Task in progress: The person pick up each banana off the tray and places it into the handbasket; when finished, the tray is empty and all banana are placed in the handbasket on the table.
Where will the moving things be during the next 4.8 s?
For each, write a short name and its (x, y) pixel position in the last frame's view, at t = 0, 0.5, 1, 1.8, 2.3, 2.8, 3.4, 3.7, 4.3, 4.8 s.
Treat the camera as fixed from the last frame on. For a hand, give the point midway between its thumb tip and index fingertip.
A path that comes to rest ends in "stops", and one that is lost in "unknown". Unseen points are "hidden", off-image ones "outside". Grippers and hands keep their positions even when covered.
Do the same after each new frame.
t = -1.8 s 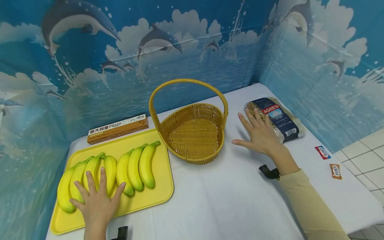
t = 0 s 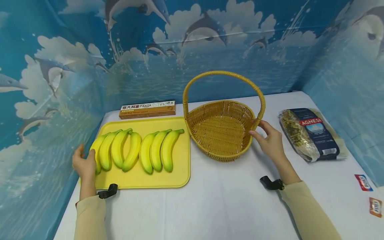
yellow banana: (95, 148) (95, 149) (93, 150) (130, 133) (192, 124) (208, 115) (205, 116) (205, 118) (205, 123) (203, 127)
left hand: (92, 147) (96, 152) (94, 152) (133, 138) (196, 126) (212, 116) (209, 117) (209, 117) (209, 118) (206, 124)

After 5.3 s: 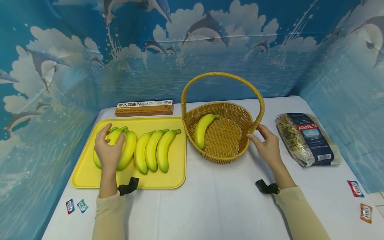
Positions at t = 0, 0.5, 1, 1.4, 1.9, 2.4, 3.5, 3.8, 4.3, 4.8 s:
yellow banana: (97, 155) (97, 155) (99, 144) (98, 145) (97, 135) (140, 125) (212, 120) (211, 120) (212, 123) (212, 125)
left hand: (125, 127) (98, 137) (102, 146) (100, 147) (101, 138) (145, 128) (217, 121) (216, 121) (217, 123) (217, 125)

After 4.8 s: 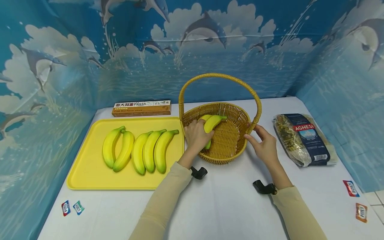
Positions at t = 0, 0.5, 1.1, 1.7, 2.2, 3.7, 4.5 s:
yellow banana: (210, 125) (211, 131) (209, 135) stops
yellow banana: (108, 146) (108, 146) (108, 146) (108, 146) (108, 146) (103, 137) (192, 133)
left hand: (215, 125) (215, 127) (208, 132) (120, 126) (104, 132) (108, 136) (199, 129)

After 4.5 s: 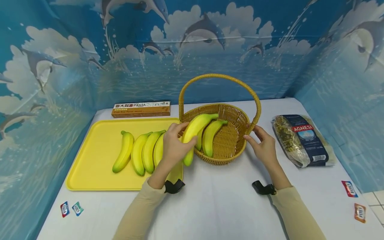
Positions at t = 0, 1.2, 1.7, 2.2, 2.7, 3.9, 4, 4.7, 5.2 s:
yellow banana: (191, 133) (220, 130) (221, 134) (219, 138) stops
yellow banana: (125, 151) (125, 151) (125, 151) (125, 151) (125, 151) (125, 151) (125, 151) (126, 148) (127, 137)
left hand: (198, 129) (226, 129) (226, 134) (228, 127) (172, 129) (124, 144) (127, 145) (130, 148) (132, 140)

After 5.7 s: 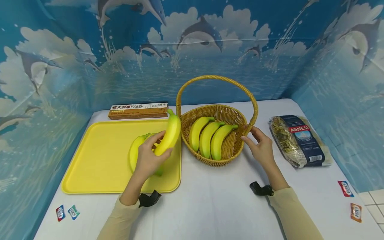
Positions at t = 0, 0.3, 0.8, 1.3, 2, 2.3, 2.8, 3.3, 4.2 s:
yellow banana: (172, 135) (203, 135) (229, 132) (233, 135) (232, 136) (230, 137) stops
left hand: (174, 140) (206, 141) (231, 136) (236, 138) (237, 140) (235, 140) (227, 139) (155, 135) (140, 147)

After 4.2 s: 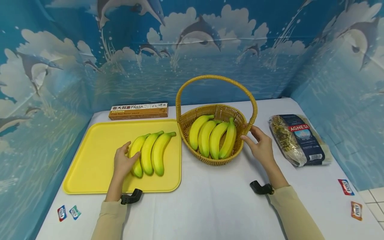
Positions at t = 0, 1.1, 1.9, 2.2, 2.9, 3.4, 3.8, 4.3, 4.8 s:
yellow banana: (135, 151) (151, 133) (198, 115) (199, 118) (198, 119) (196, 121) (193, 124) stops
left hand: (140, 147) (157, 133) (203, 115) (204, 117) (203, 119) (202, 120) (172, 126) (142, 136) (147, 140)

